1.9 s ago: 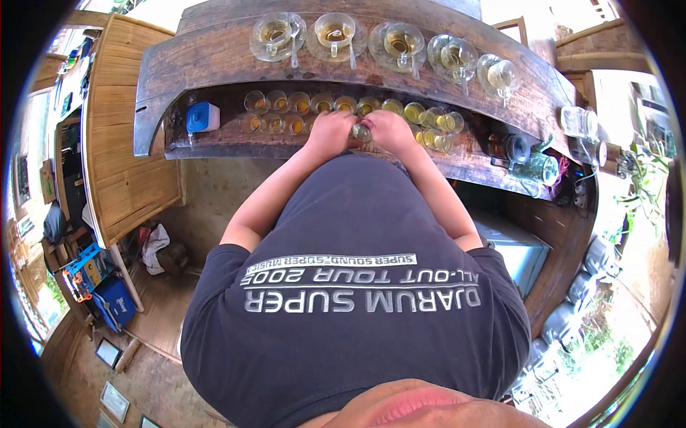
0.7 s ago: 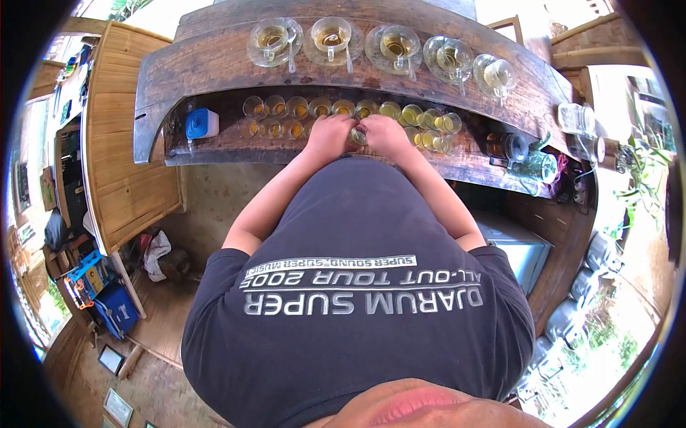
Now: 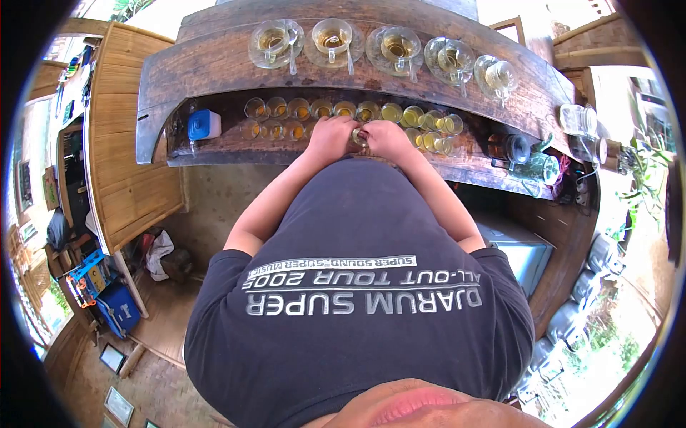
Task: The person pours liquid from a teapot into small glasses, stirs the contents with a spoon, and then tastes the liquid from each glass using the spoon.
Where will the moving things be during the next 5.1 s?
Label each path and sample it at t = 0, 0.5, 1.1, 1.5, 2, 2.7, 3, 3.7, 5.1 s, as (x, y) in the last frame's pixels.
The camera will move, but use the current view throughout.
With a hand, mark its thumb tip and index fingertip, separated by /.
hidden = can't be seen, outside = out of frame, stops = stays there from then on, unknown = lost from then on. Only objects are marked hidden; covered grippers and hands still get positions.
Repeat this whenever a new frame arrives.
small metal spoon: (362, 134) (362, 132) (362, 134) (364, 133) (361, 135) (380, 136) (450, 155) (461, 147) (460, 147)
left hand: (360, 145)/(358, 125) (360, 147)/(358, 127) (361, 147)/(358, 127) (361, 148)/(358, 127) (360, 148)/(358, 127) (360, 146)/(359, 124) (384, 150)/(386, 134) (468, 188)/(468, 159) (507, 217)/(514, 193)
right hand: (362, 131)/(365, 131) (363, 130)/(365, 131) (363, 131)/(366, 132) (364, 128)/(367, 130) (361, 130)/(365, 132) (391, 138)/(391, 135) (471, 163)/(461, 155) (458, 169)/(462, 161) (535, 204)/(544, 202)

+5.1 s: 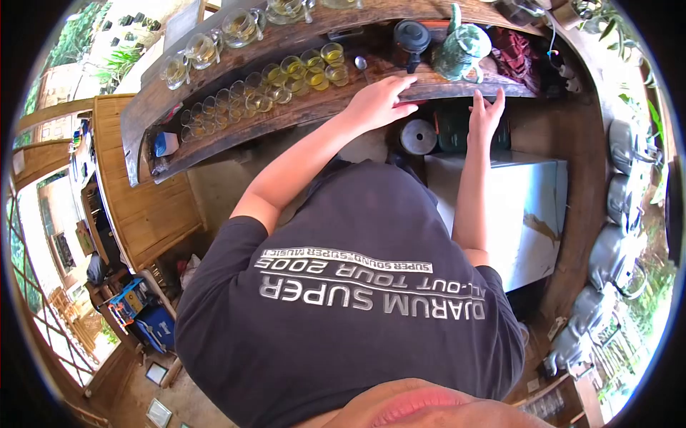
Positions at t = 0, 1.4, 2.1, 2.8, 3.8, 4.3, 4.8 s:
green and white mottled teapot: (462, 52) (442, 124) (294, 129) (260, 125) stops
left hand: (413, 107)/(411, 76) (425, 151)/(432, 113) (277, 151)/(264, 116) (241, 142)/(233, 110) (241, 145)/(236, 112) (243, 145)/(237, 112) (237, 146)/(231, 112)
right hand: (475, 88)/(495, 85) (470, 141)/(469, 158) (321, 134)/(331, 149) (274, 133)/(285, 148) (272, 137)/(283, 152) (271, 138)/(282, 152) (277, 137)/(283, 151)

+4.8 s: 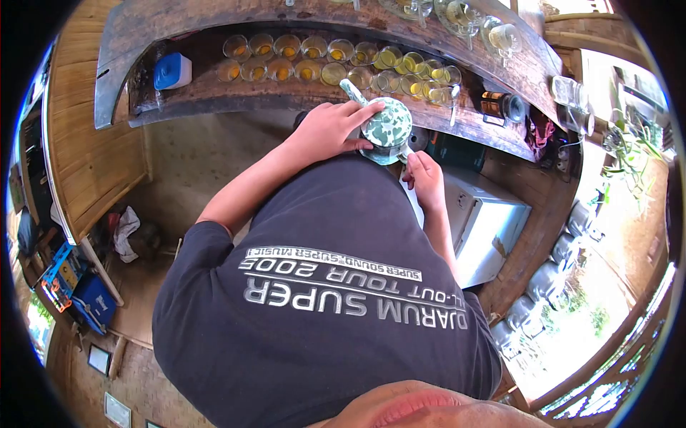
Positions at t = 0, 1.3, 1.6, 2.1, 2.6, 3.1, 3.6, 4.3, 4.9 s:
small metal spoon: (454, 101) (454, 101) (454, 101) (454, 101) (454, 101) (455, 97) (483, 98) (351, 76) (345, 73)
green and white mottled teapot: (385, 127) (512, 180) (535, 154) (534, 133) (529, 131) stops
left hand: (368, 144)/(380, 100) (506, 191)/(528, 174) (524, 166)/(548, 149) (527, 145)/(546, 128) (489, 164)/(498, 142) (429, 147)/(428, 125) (331, 108)/(331, 89) (310, 94)/(308, 79) (342, 87)/(336, 59)
right hand: (410, 151)/(408, 167) (512, 198)/(503, 206) (530, 170)/(524, 176) (531, 150)/(524, 156) (488, 162)/(485, 159) (448, 109)/(455, 110) (472, 107)/(475, 110) (346, 78)/(346, 73) (345, 79)/(346, 80)

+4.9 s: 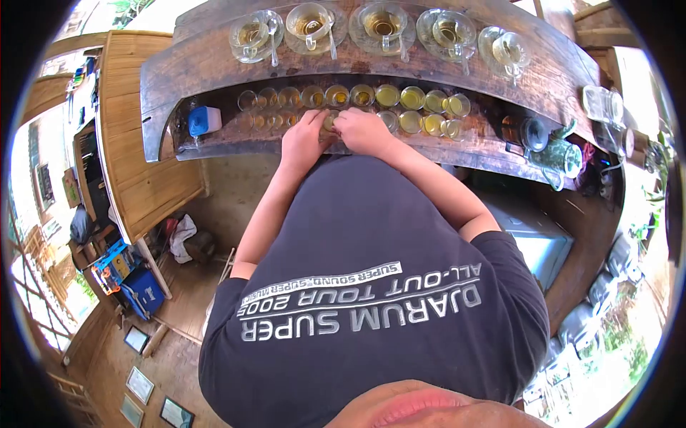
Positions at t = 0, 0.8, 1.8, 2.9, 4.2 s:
small metal spoon: (336, 122) (314, 118) (303, 124) stops
right hand: (337, 127)/(340, 127) (335, 117)/(337, 117) (330, 124)/(335, 123) (335, 113)/(339, 113) (330, 117)/(333, 117)

